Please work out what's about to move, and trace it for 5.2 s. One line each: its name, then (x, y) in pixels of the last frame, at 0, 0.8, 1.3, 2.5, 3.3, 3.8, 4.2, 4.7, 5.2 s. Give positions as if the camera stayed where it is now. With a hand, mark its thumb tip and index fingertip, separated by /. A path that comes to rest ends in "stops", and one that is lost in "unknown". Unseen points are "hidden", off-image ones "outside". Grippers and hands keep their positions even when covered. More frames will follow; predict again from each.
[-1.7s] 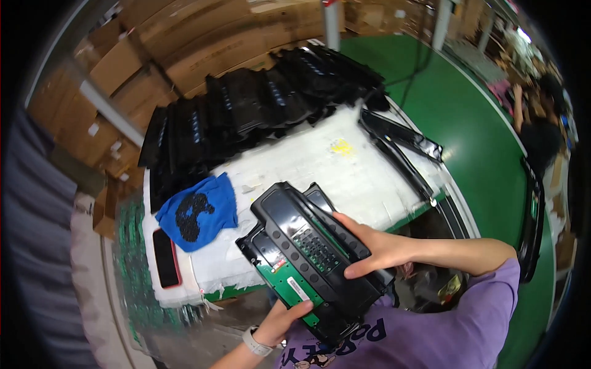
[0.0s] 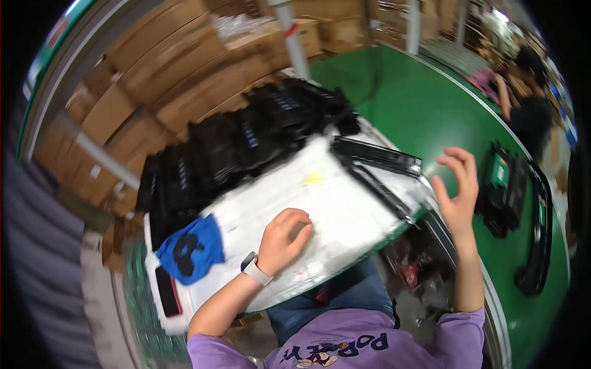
black plastic button panel: hidden (219, 148) (232, 221) (260, 242) (273, 238) stops
black plastic button panel: hidden hidden hidden hidden hidden hidden hidden (186, 177) (221, 188)
left hand: (307, 227)/(306, 222) (262, 253)/(259, 253) (237, 254)/(222, 241) (246, 250)/(229, 231) (266, 261)/(262, 253) (265, 262)/(262, 254) (256, 248)/(250, 240) (189, 156)/(182, 160) (199, 203)/(201, 202)
right hand: (438, 178)/(442, 162) (220, 154)/(227, 121) (270, 226)/(247, 214) (216, 184)/(209, 172) (303, 237)/(293, 236) (304, 238)/(296, 233) (288, 256)/(284, 246) (288, 251)/(287, 244) (290, 251)/(293, 247)

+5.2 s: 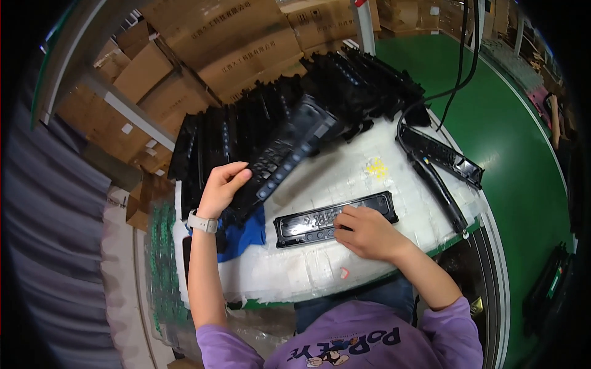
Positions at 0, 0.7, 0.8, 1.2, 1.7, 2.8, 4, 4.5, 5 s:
black plastic button panel: (332, 221) (337, 244) (335, 244) (337, 241) (334, 220) (335, 206) stops
black plastic button panel: (282, 157) (323, 191) stops
black plastic button panel: hidden hidden hidden (254, 124) (268, 149) (344, 238) stops
left hand: (252, 170)/(254, 169) (276, 127)/(272, 129) (273, 117)/(264, 120) (262, 113)/(258, 119) (255, 198)/(253, 192) (237, 277)/(225, 267) (204, 241)/(193, 240) (186, 241)/(174, 241) (182, 238)/(169, 231)
right hand: (347, 241)/(350, 237) (347, 261)/(344, 236) (346, 261)/(343, 235) (345, 261)/(343, 235) (340, 239)/(340, 215) (353, 256)/(343, 230) (256, 287)/(248, 280) (255, 287)/(250, 280) (251, 288)/(247, 282)

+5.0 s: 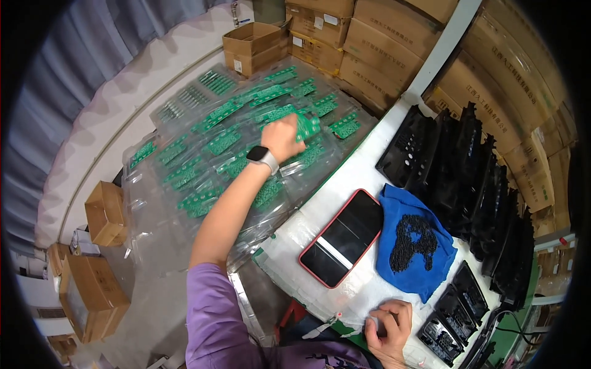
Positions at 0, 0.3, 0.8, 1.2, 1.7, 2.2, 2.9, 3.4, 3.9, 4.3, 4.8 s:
green circuit board: hidden hidden hidden (284, 99) (332, 142) (481, 315) (491, 297) (466, 293) (465, 293) (467, 296) (481, 303)
green circuit board: hidden hidden hidden hidden (326, 135) (489, 314) (473, 272) (464, 280) (461, 282) (465, 289) (501, 302)
green circuit board: hidden hidden hidden hidden (297, 150) (464, 323) (450, 295) (446, 307) (447, 312) (449, 317) (461, 307)
left hand: (297, 140)/(293, 116) (282, 122)/(277, 101) (289, 121)/(288, 99) (281, 110)/(280, 93) (338, 141)/(341, 129) (481, 328)/(488, 307) (484, 262)/(484, 259) (471, 268)/(471, 274) (470, 269)/(468, 275) (475, 276)/(473, 275) (486, 280)/(478, 285)
right hand: (368, 322)/(375, 317) (374, 320)/(377, 316) (368, 321)/(374, 315) (363, 315)/(369, 313) (371, 325)/(389, 310) (467, 339)/(483, 315) (498, 304)/(500, 298) (476, 297)/(478, 290) (472, 304)/(479, 294) (474, 305)/(481, 297) (502, 314)/(501, 307)

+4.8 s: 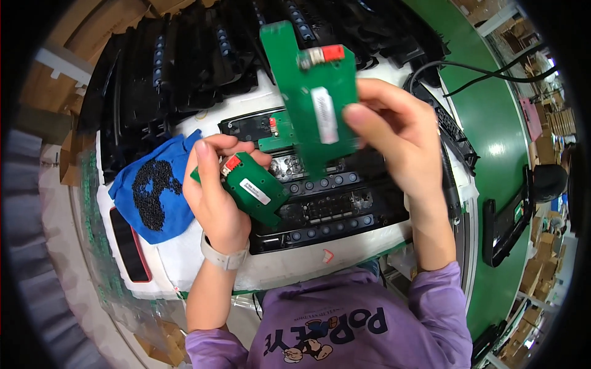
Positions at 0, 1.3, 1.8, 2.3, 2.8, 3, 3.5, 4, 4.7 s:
green circuit board: (316, 101) (310, 176) (316, 170) stops
green circuit board: (248, 187) (255, 191) (308, 197) (327, 222) (328, 223) (325, 220) (334, 215) stops
black electric screwdriver: (450, 184) (450, 184) (450, 184) (450, 184) (450, 184) (450, 184) (450, 184) (440, 162) (512, 115)
left hand: (199, 142)/(232, 141) (202, 141)/(224, 151) (188, 160)/(247, 131) (251, 147)/(285, 151) (254, 146)/(284, 150) (260, 144)/(287, 155) (165, 177)/(155, 181) (136, 175)/(141, 170) (258, 134)/(271, 132)
right hand: (349, 113)/(337, 104) (329, 169)/(319, 135) (339, 184)/(325, 172) (345, 209)/(333, 201) (343, 221)/(332, 202) (343, 220)/(337, 195) (347, 240)/(353, 216) (430, 172)/(448, 156) (528, 119)/(485, 44)

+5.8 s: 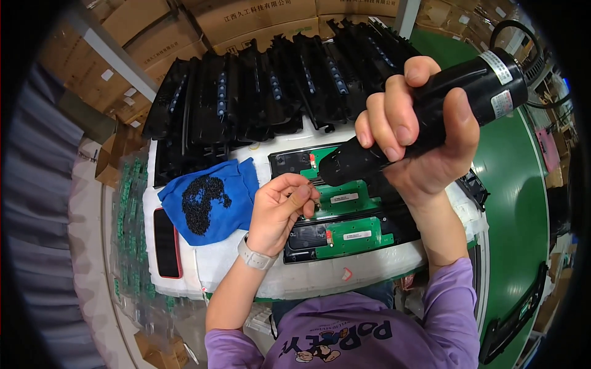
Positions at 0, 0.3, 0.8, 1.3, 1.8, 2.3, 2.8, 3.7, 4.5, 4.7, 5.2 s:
black electric screwdriver: (427, 115) (420, 116) (400, 120) (342, 81) (319, 83) (309, 82) (381, 82) (375, 95) (339, 101) (334, 102) (393, 96)
left hand: (307, 191)/(310, 183) (311, 192)/(311, 185) (302, 185)/(306, 183) (283, 172)/(288, 170) (266, 163)/(274, 162) (274, 167)/(278, 163) (284, 171)/(287, 164) (300, 181)/(304, 175) (276, 165)/(288, 173) (280, 172)/(286, 173) (296, 177)/(300, 175)
right hand: (458, 92)/(415, 69) (448, 83)/(391, 71) (429, 82)/(396, 74) (306, 96)/(309, 92) (284, 104)/(298, 106) (279, 112)/(292, 109) (364, 80)/(337, 74) (377, 59)/(350, 63) (303, 130)/(311, 123) (299, 140)/(309, 130) (401, 73)/(365, 71)

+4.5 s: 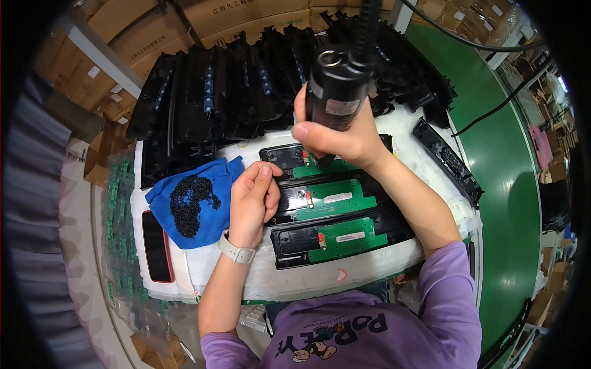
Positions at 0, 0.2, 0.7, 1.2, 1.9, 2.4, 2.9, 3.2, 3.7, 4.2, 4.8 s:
black electric screwdriver: (335, 100) (330, 101) (399, 99) (382, 101) (387, 102) (370, 108) (348, 131) (335, 137) (409, 112) (391, 111) (372, 99)
left hand: (266, 165)/(280, 173) (270, 172)/(277, 173) (287, 179)/(292, 176) (297, 191)/(296, 181) (298, 189)/(299, 182) (254, 163)/(263, 158) (260, 165)/(273, 171) (280, 172)/(280, 171) (297, 186)/(295, 187) (302, 192)/(304, 191) (296, 185)/(298, 186)
right hand: (296, 131)/(305, 123) (292, 142)/(303, 131) (409, 75)/(368, 69) (381, 70)/(351, 71) (390, 65)/(368, 70) (329, 140)/(327, 121) (302, 173)/(308, 151) (297, 187)/(302, 166) (448, 100)/(391, 86) (400, 75)/(372, 81) (368, 61)/(348, 71)

